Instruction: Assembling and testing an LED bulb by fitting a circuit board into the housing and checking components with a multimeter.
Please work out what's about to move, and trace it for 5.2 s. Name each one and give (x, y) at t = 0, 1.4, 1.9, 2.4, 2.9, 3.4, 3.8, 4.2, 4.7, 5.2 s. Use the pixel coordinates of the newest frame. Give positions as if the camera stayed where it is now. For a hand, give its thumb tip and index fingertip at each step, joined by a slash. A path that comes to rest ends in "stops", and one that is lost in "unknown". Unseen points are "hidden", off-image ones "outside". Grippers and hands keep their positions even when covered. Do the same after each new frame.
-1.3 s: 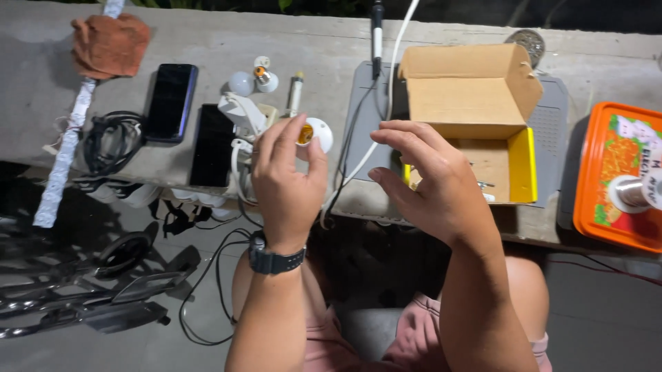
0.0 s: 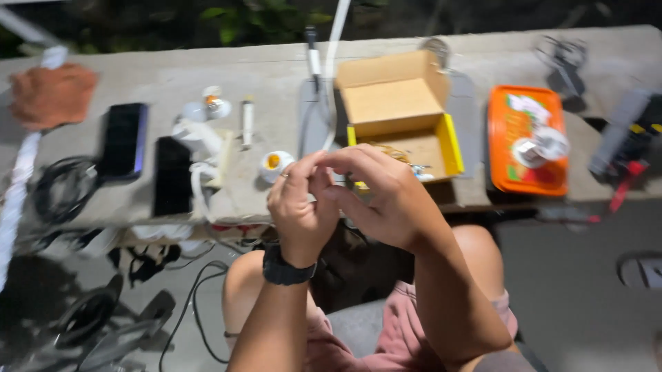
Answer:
gray digital multimeter: (629, 136) (544, 194) (387, 174) (364, 167) (361, 167) (361, 166) (378, 176) (316, 159) (363, 158) (287, 137)
red and black test leads: (621, 191) (549, 240) (385, 278) (372, 254) (378, 256) (385, 241) (386, 223) (405, 240) (386, 212) (460, 251)
left hand: (321, 174)/(323, 156) (494, 260)/(459, 150) (341, 139)/(402, 137) (337, 148)/(356, 136) (328, 145)/(325, 134) (321, 145)/(374, 136) (348, 165)/(367, 143) (266, 140)/(319, 129) (335, 156)/(350, 140) (253, 135)/(276, 105)
right hand: (332, 187)/(320, 165) (477, 219)/(555, 179) (385, 200)/(404, 193) (376, 186)/(389, 190) (374, 187)/(379, 188) (389, 204)/(387, 189) (395, 212)/(394, 209) (443, 205)/(442, 189) (375, 201)/(378, 195) (500, 220)/(500, 208)

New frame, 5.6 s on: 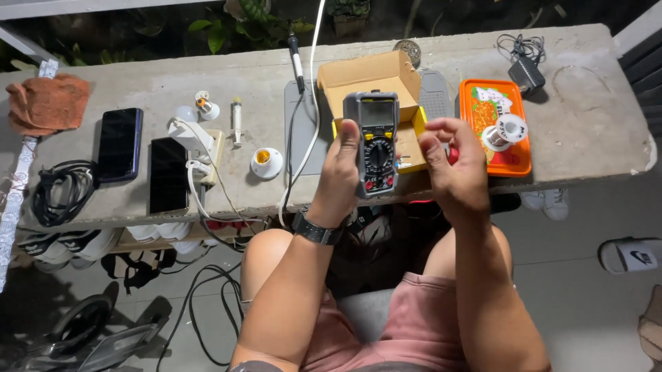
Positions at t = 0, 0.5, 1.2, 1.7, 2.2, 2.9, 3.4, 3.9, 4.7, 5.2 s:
gray digital multimeter: (375, 143) (393, 133) (434, 103) (402, 125) (383, 134) (380, 135) (379, 135) (383, 139) stops
red and black test leads: (452, 157) hidden hidden (399, 223) (399, 223) (399, 223) (399, 223) (385, 230) (360, 241) (424, 238)
yellow cardboard box: (398, 119) (398, 119) (384, 131) (379, 133) (379, 133) (377, 133) (381, 137) stops
left hand: (344, 125)/(381, 127) (415, 90)/(419, 114) (420, 189)/(400, 132) (395, 184)/(390, 173) (396, 187)/(394, 167) (402, 180)/(398, 170) (395, 183)/(389, 160) (414, 269)/(423, 248) (385, 284)/(370, 291) (417, 255)/(414, 247)
right hand: (425, 136)/(428, 125) (433, 148)/(425, 91) (440, 143)/(467, 95) (424, 157)/(431, 104) (410, 157)/(404, 110) (409, 155)/(402, 111) (405, 152)/(389, 128) (378, 212)/(363, 193) (393, 250)/(386, 251) (436, 247)/(419, 243)

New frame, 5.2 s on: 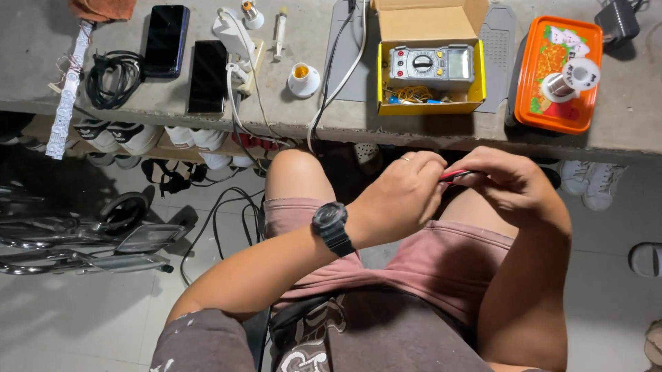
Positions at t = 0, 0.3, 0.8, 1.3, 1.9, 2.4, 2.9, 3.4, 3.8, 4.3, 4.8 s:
red and black test leads: (453, 176) (457, 179) (418, 171) (392, 188) (360, 210) (309, 173) (310, 163) (364, 188) (332, 154) (380, 141) (437, 78)
left hand: (443, 184)/(441, 177) (439, 179)/(433, 192) (412, 194)/(403, 196) (398, 150)/(418, 132) (330, 202)/(351, 174) (300, 149)/(305, 119) (299, 138)/(324, 124) (344, 192)/(370, 208) (332, 146)/(343, 133) (391, 151)/(389, 155) (444, 93)/(434, 96)
right hand: (465, 182)/(448, 175) (473, 185)/(458, 178) (434, 162)/(421, 159) (391, 190)/(403, 193) (381, 198)/(371, 194) (350, 217)/(330, 199) (352, 193)/(333, 184) (385, 163)/(381, 158) (361, 197)/(347, 171) (398, 174)/(393, 172) (452, 116)/(447, 104)

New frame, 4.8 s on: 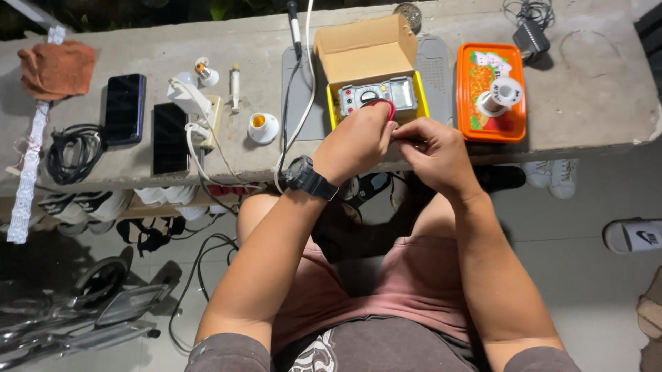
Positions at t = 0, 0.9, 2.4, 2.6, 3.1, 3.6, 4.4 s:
red and black test leads: (384, 110) (383, 110) (371, 121) (373, 126) (374, 131) (376, 129) (376, 125)
left hand: (392, 123)/(384, 126) (382, 126)/(371, 124) (367, 136)/(369, 101) (364, 141)/(368, 115) (367, 140)/(370, 131) (362, 139)/(357, 139) (365, 128)/(365, 109)
right hand: (403, 143)/(396, 133) (397, 129)/(393, 120) (387, 131)/(380, 113) (387, 133)/(380, 115) (381, 132)/(379, 124) (381, 134)/(380, 121) (399, 116)/(396, 106)

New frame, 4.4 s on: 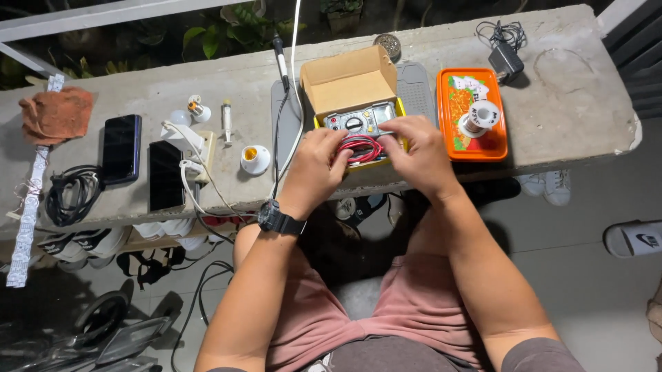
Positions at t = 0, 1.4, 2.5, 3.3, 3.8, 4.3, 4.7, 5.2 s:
yellow cardboard box: (355, 112) (363, 125) (365, 142) (365, 143) (366, 139) stops
left hand: (350, 151)/(348, 132) (359, 166)/(334, 161) (343, 191)/(323, 167) (341, 177)/(318, 156) (338, 178)/(318, 150) (342, 171)/(336, 145) (338, 175)/(321, 152) (340, 175)/(322, 152)
right hand: (382, 138)/(377, 128) (403, 98)/(400, 81) (409, 163)/(417, 142) (407, 166)/(415, 141) (406, 169)/(421, 141) (403, 160)/(402, 141) (381, 64)/(396, 26) (383, 59)/(397, 20)

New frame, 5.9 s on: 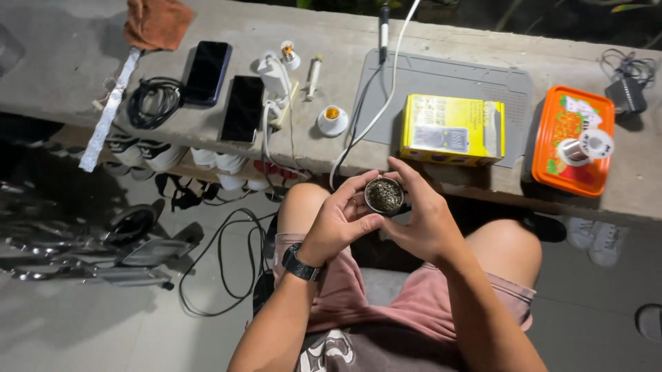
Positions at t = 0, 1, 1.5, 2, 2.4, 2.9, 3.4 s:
small round tin of metal wool: (384, 195) (375, 197) (382, 207) (389, 211) (405, 202) (431, 200) (440, 172)
round green tin lid: hidden (404, 200) (396, 208) (398, 213) (407, 201) (432, 197) (440, 170)
left hand: (380, 219)/(374, 170) (379, 217)/(369, 176) (391, 231)/(384, 180) (395, 232)/(389, 186) (397, 211)/(394, 178) (406, 210)/(404, 182) (408, 216)/(409, 208)
right hand: (379, 218)/(389, 157) (393, 223)/(418, 171) (394, 225)/(392, 191) (399, 231)/(396, 199) (402, 222)/(410, 182) (431, 201)/(437, 172) (445, 170)/(450, 147)

